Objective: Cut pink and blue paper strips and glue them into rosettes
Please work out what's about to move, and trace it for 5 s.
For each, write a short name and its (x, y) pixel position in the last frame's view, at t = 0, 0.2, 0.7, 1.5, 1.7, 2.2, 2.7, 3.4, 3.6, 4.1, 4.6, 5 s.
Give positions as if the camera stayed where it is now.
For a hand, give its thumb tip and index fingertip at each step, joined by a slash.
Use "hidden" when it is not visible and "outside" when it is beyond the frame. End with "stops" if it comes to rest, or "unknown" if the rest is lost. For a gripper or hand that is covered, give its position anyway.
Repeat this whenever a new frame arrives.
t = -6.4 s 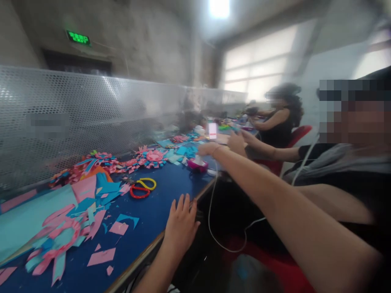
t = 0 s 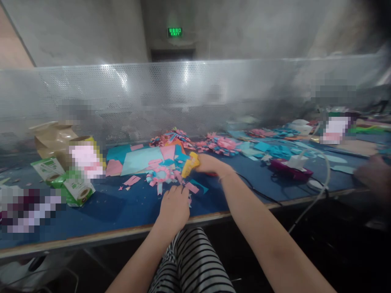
yellow hot glue gun: (191, 164) (190, 163) (190, 159) (191, 161) (190, 160) (191, 153) (208, 158) stops
light blue paper strip: hidden hidden hidden hidden hidden hidden (179, 179) (180, 168) (178, 165) (180, 167) (179, 161) (178, 163)
left hand: (183, 198)/(187, 193) (183, 199)/(187, 194) (182, 198)/(186, 193) (181, 198)/(186, 194) (182, 198)/(185, 194) (182, 198)/(186, 193) (181, 183)/(180, 190) (177, 167)/(178, 169) (174, 170)/(172, 173) (174, 166)/(175, 169) (170, 155)/(170, 158) (172, 156)/(174, 158)
right hand: (197, 170)/(193, 166) (195, 167)/(194, 162) (194, 165)/(194, 158) (195, 166)/(195, 161) (194, 164)/(194, 157) (193, 161)/(194, 153) (200, 153)/(204, 152) (180, 163)/(182, 164) (180, 164)/(183, 165) (179, 162)/(182, 162) stops

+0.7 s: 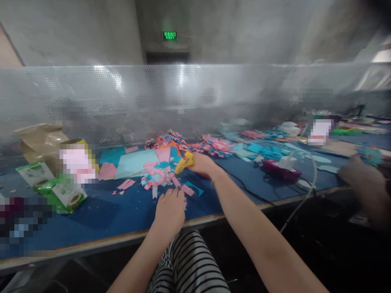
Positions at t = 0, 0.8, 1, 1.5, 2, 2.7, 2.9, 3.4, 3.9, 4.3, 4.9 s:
yellow hot glue gun: (185, 163) (186, 165) (185, 163) (186, 156) (202, 161) stops
light blue paper strip: hidden hidden hidden hidden (174, 182) (175, 171) (174, 168) (175, 170) (174, 165) (174, 166) (172, 167)
left hand: (177, 202)/(182, 197) (177, 202)/(181, 197) (177, 201)/(181, 197) (177, 201)/(181, 197) (176, 186)/(175, 194) (173, 170)/(174, 172) (169, 173)/(168, 176) (170, 169)/(170, 172) (166, 159)/(165, 161) (167, 159)/(169, 161) (167, 159)/(170, 163)
right hand: (189, 167)/(190, 161) (191, 168)/(190, 163) (190, 167)/(189, 160) (188, 164)/(190, 155) (195, 156)/(199, 154) (175, 166)/(178, 167) (175, 167)/(179, 168) (174, 165)/(177, 165) (176, 162)/(178, 163) (175, 163)/(176, 164) (173, 163)/(173, 165)

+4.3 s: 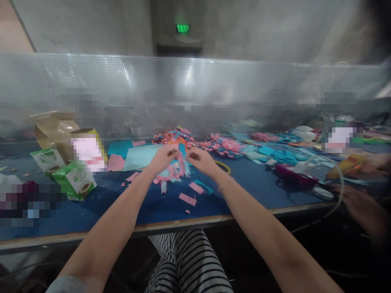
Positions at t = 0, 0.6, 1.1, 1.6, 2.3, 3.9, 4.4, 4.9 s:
right hand: (187, 158)/(187, 160) (184, 159)/(184, 160) (184, 159)/(184, 161) (183, 158)/(185, 160) (184, 158)/(189, 152) (287, 169)/(285, 168) (300, 177)/(293, 180) unknown

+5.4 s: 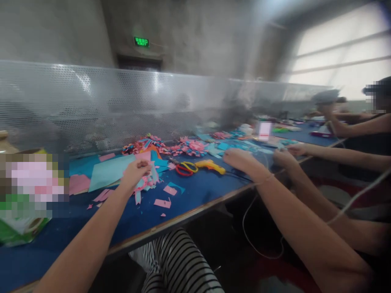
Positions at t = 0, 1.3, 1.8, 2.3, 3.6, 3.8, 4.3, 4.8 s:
right hand: (214, 160)/(216, 166) (149, 176)/(149, 169) (149, 176)/(147, 169) (151, 179)/(146, 171) (151, 180)/(146, 172) (151, 176)/(146, 170) (153, 177)/(147, 170) (149, 172)/(150, 171)

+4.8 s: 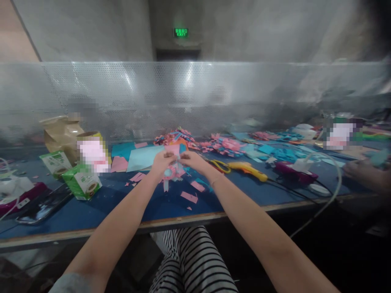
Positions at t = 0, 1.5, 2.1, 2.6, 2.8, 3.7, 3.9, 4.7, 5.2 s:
left hand: (179, 156)/(174, 154) (181, 162)/(177, 161) (177, 163)/(176, 161) (178, 163)/(176, 161) (177, 163)/(176, 161) (176, 163)/(176, 162) (177, 163)/(176, 163) (179, 162)/(176, 164) (179, 157)/(178, 159)

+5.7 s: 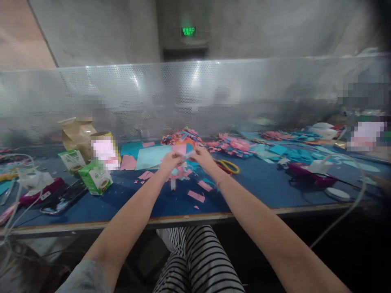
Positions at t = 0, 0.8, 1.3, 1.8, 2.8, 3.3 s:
left hand: (186, 157)/(183, 157) (180, 153)/(175, 153) (180, 153)/(175, 153) (178, 153)/(174, 152) (173, 150)/(170, 150) (173, 148)/(179, 152)
right hand: (190, 156)/(193, 154) (185, 161)/(187, 160) (186, 161)/(188, 161) (186, 160)/(186, 160) (188, 159)/(190, 158) (191, 154)/(193, 156)

